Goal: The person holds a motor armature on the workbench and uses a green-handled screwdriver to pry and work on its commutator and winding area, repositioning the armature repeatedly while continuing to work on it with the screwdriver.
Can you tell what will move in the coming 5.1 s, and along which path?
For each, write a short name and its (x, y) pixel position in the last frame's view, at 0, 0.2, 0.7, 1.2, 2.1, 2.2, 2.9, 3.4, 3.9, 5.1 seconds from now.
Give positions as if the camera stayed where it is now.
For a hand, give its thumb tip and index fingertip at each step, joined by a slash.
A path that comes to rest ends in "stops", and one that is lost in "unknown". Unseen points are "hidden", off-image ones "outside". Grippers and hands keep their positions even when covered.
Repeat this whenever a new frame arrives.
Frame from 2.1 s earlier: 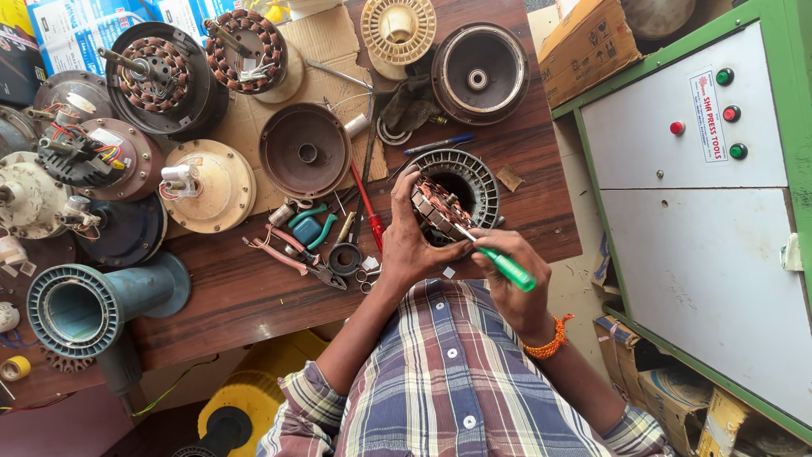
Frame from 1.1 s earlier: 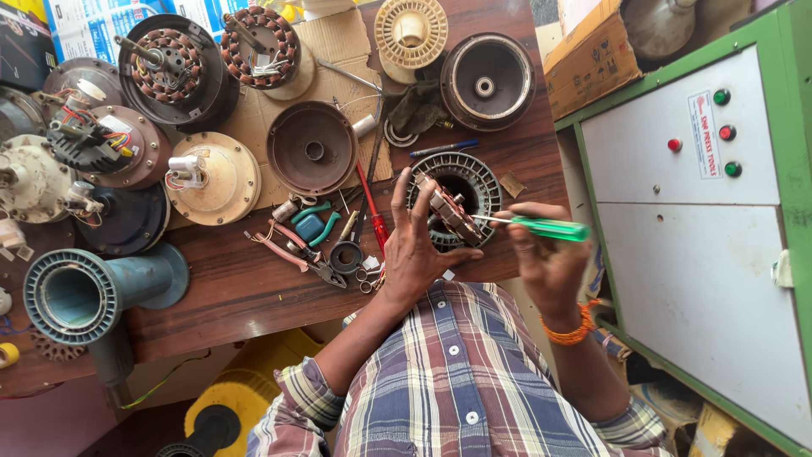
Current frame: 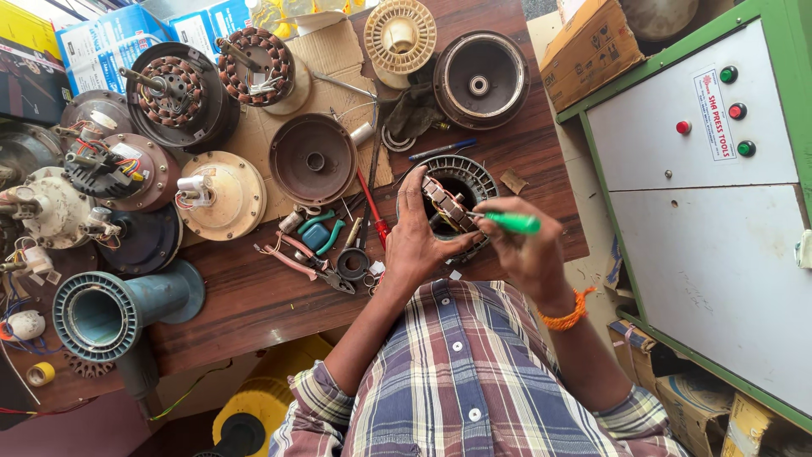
green-handled screwdriver: (502, 220) (504, 220) (518, 227) (529, 227) (517, 240) (519, 238) (504, 252) (514, 259) (534, 265) (556, 255)
copper-wound motor armature: (448, 204) (451, 205) (452, 210) (454, 214) (455, 204) (455, 204) (462, 201) (466, 205) (456, 205) (456, 207)
left hand: (476, 238)/(419, 165) (478, 237)/(421, 164) (482, 241)/(420, 168) (482, 248)/(421, 175) (487, 240)/(436, 167) (487, 239)/(437, 167) (485, 233)/(444, 167) (495, 242)/(445, 170) (487, 238)/(429, 162) (486, 240)/(426, 162)
right hand: (480, 221)/(482, 206) (481, 219)/(484, 201) (492, 220)/(491, 208) (507, 224)/(504, 210) (495, 233)/(495, 219) (500, 232)/(498, 220) (481, 240)/(489, 226) (489, 253)/(495, 238) (507, 261)/(517, 242) (535, 248)/(539, 233)

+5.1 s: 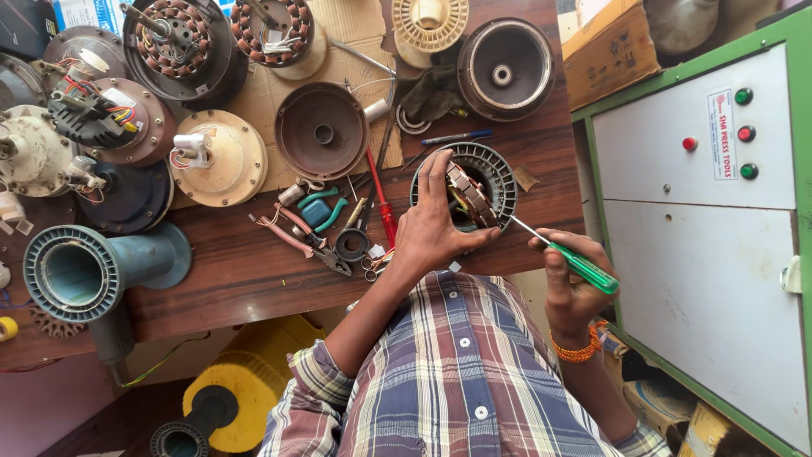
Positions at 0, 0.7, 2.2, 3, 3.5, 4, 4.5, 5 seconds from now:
green-handled screwdriver: (567, 256) (520, 257) (537, 255) (572, 249) (538, 246) (505, 257) (512, 252) (532, 260)
left hand: (495, 234)/(443, 147) (487, 230)/(440, 151) (505, 232)/(454, 153) (497, 237)/(438, 144) (484, 240)/(435, 147) (477, 240)/(434, 151) (482, 240)/(435, 151) (491, 242)/(438, 152)
right hand: (548, 247)/(552, 232) (497, 246)/(509, 232) (509, 240)/(520, 232) (557, 245)/(565, 232) (514, 240)/(522, 227) (482, 243)/(489, 228) (486, 240)/(492, 229) (511, 247)/(517, 239)

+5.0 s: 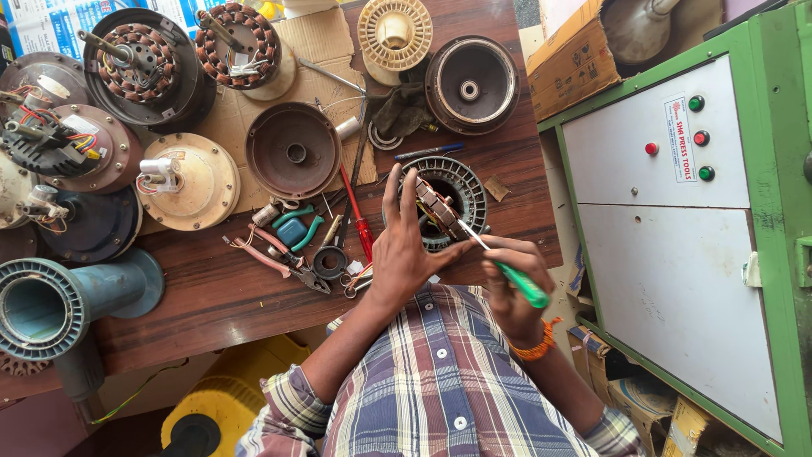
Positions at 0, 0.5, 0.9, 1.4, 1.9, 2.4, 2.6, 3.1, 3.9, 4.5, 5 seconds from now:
green-handled screwdriver: (506, 268) (524, 265) (496, 271) (503, 268) (470, 269) (500, 255) (498, 258) (506, 250) (495, 259) (498, 262) (484, 266)
copper-wound motor armature: (438, 209) (443, 211) (442, 210) (447, 208) (457, 202) (457, 196) (456, 195) (458, 197) (452, 199) (432, 212) (434, 214)
left hand: (467, 252)/(409, 166) (467, 251)/(420, 158) (470, 253)/(420, 166) (473, 241)/(425, 166) (472, 236)/(431, 160) (480, 236)/(435, 159) (479, 235)/(435, 158) (481, 234)/(435, 158) (478, 237)/(431, 159) (457, 251)/(409, 171) (460, 253)/(413, 173)
right hand: (485, 256)/(490, 248) (505, 257)/(510, 247) (474, 260)/(483, 250) (477, 258)/(486, 249) (461, 253)/(467, 242) (476, 241)/(483, 230) (475, 245)/(482, 235) (482, 239)/(488, 227) (482, 249)/(486, 239) (479, 254)/(483, 242) (463, 256)/(467, 243)

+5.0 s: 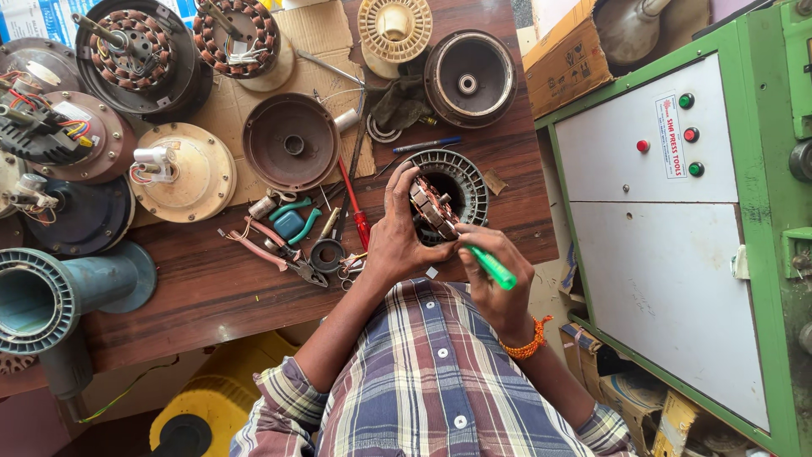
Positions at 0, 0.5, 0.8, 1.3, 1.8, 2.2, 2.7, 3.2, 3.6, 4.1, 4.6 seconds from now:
green-handled screwdriver: (483, 258) (496, 243) (498, 243) (480, 218) (538, 238) (531, 249) (510, 248) (491, 248) (508, 233) (501, 233) (489, 249)
copper-wound motor armature: (433, 207) (438, 209) (439, 208) (440, 206) (443, 201) (439, 210) (440, 205) (446, 203) stops
left hand: (459, 246)/(412, 165) (461, 246)/(417, 164) (462, 243)/(420, 161) (462, 243)/(419, 160) (465, 242)/(423, 155) (465, 255)/(425, 170) (466, 243)/(420, 159) (470, 241)/(424, 158) (470, 243)/(430, 159) (470, 240)/(432, 157) (477, 243)/(431, 159)
right hand: (462, 247)/(466, 234) (470, 238)/(474, 221) (474, 236)/(476, 220) (460, 218)/(464, 193) (516, 232)/(517, 218) (513, 245)/(515, 231) (490, 241)/(495, 226) (471, 237)/(479, 222) (490, 228)/(488, 216) (479, 226)/(481, 210) (470, 236)/(474, 223)

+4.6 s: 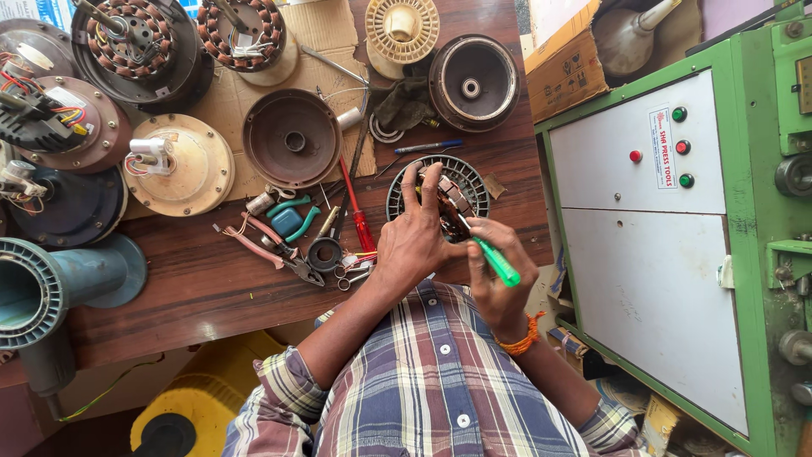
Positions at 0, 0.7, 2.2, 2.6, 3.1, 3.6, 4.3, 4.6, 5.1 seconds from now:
green-handled screwdriver: (490, 253) (480, 234) (520, 251) (511, 257) (480, 255) (476, 266) (477, 268) (476, 268) (472, 262)
copper-wound motor armature: (450, 203) (448, 203) (441, 212) (433, 213) stops
left hand: (476, 246)/(433, 161) (479, 243)/(435, 160) (464, 251)/(421, 166) (452, 254)/(412, 169) (450, 250)/(411, 169) (455, 253)/(413, 169) (450, 251)/(408, 171) stops
right hand: (471, 239)/(475, 226) (466, 228)/(469, 211) (498, 244)/(502, 232) (494, 252)/(506, 244) (459, 251)/(466, 238) (461, 259)/(456, 247) (456, 268)/(456, 264) (458, 267)/(464, 261) (453, 258)/(459, 245)

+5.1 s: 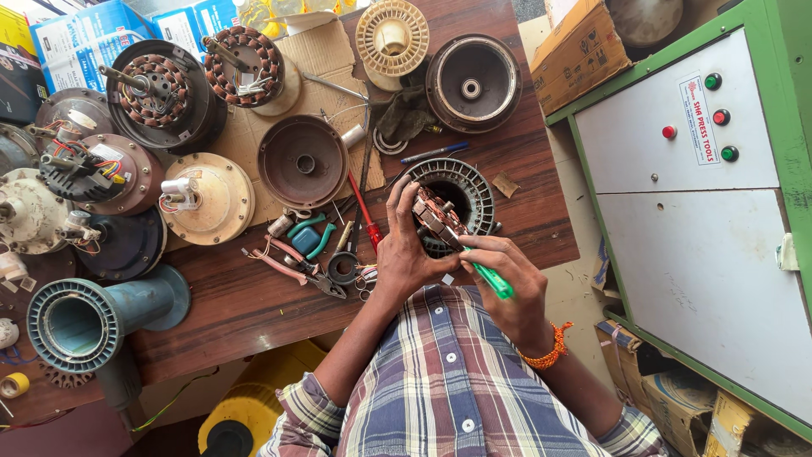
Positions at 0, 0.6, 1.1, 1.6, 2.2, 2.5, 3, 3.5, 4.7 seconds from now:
green-handled screwdriver: (482, 267) (479, 269) (489, 268) (476, 268) (476, 271) (474, 271) (479, 275) (478, 268) (511, 262)
right hand: (464, 264)/(467, 251) (463, 269)/(463, 260) (468, 267)/(474, 257) (460, 267)/(459, 255) (460, 275)/(458, 262) (458, 277)/(457, 266) (460, 276)/(466, 265) (461, 266)/(461, 255) (490, 258)/(500, 249)

